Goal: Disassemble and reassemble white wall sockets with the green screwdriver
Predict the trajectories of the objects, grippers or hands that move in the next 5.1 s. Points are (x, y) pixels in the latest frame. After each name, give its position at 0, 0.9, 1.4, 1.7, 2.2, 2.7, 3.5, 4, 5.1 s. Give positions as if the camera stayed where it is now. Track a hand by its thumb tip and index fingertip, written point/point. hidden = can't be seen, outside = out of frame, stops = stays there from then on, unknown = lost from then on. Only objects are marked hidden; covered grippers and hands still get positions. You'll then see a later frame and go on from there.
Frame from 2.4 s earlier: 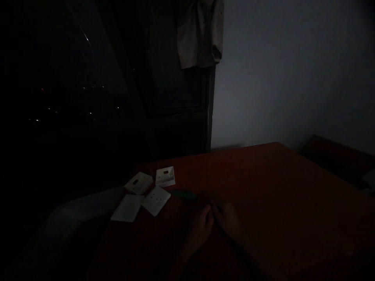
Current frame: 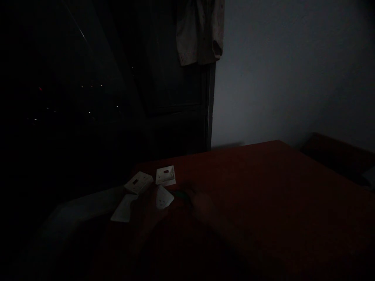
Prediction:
green screwdriver: (185, 195) (215, 195) (218, 193) (223, 194) (243, 195) (238, 201) (239, 205) stops
white five-hole wall socket: hidden (203, 210) (201, 209) (201, 209) (201, 209) (201, 209) (201, 210) (195, 213) (196, 213)
white socket back box: (166, 176) (166, 176) (170, 175) (177, 174) (226, 194) (220, 200) (219, 203) stops
right hand: (189, 201)/(182, 189) (219, 195)/(214, 199) (221, 196)/(216, 196) (221, 198)/(219, 194) (241, 199)/(238, 195) (237, 205)/(235, 202) (239, 209)/(235, 204) stops

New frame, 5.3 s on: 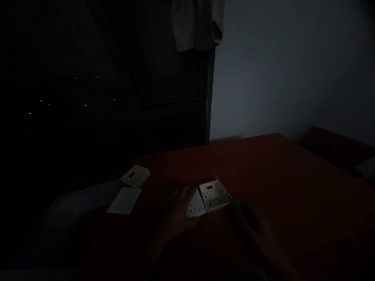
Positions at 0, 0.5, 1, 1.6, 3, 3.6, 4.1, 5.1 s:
green screwdriver: (236, 204) (232, 241) (232, 241) (229, 240) (240, 197) (226, 192) (230, 196) (228, 197)
white five-hole wall socket: (194, 205) (194, 206) (194, 206) (196, 206) (198, 210) (195, 205) (211, 201) (212, 200)
white socket back box: (214, 195) (214, 195) (214, 195) (214, 195) (214, 195) (213, 198) (217, 213) (217, 213)
left hand: (195, 220)/(197, 191) (196, 219)/(197, 191) (195, 217)/(196, 191) (197, 218)/(196, 191) (201, 225)/(199, 192) (197, 218)/(196, 190) (214, 217)/(214, 189) (211, 214)/(214, 190)
right hand: (238, 213)/(233, 203) (241, 257)/(231, 233) (240, 259)/(231, 237) (238, 265)/(226, 237) (236, 200)/(234, 197) (224, 198)/(219, 193) (226, 200)/(224, 204) (224, 201)/(221, 204)

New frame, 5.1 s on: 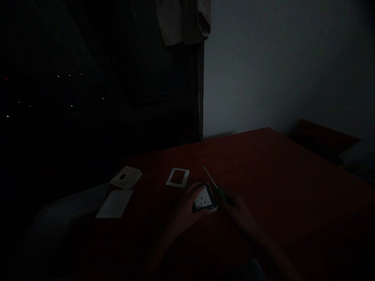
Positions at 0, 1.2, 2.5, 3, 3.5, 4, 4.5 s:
left hand: (205, 211)/(207, 187) (170, 201)/(176, 204) (207, 193)/(211, 193) stops
right hand: (217, 197)/(215, 201) (218, 197)/(215, 199) (224, 199)/(222, 202) (224, 199)/(222, 204) (224, 199)/(220, 201) stops

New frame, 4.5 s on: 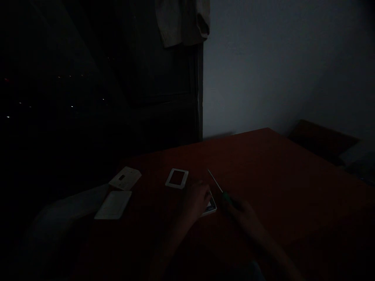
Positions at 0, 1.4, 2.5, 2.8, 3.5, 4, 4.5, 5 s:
green screwdriver: (226, 197) (220, 176) (216, 173) (215, 176) (215, 172) stops
white five-hole wall socket: (210, 204) (195, 201) stops
left hand: (209, 196)/(210, 196) (200, 211)/(200, 189) stops
right hand: (223, 200)/(219, 202) (218, 168)/(220, 161) (215, 172)/(208, 158) (215, 170)/(210, 156) (212, 171)/(208, 157) (213, 171)/(206, 152) (210, 171)/(204, 151) (210, 171)/(206, 156)

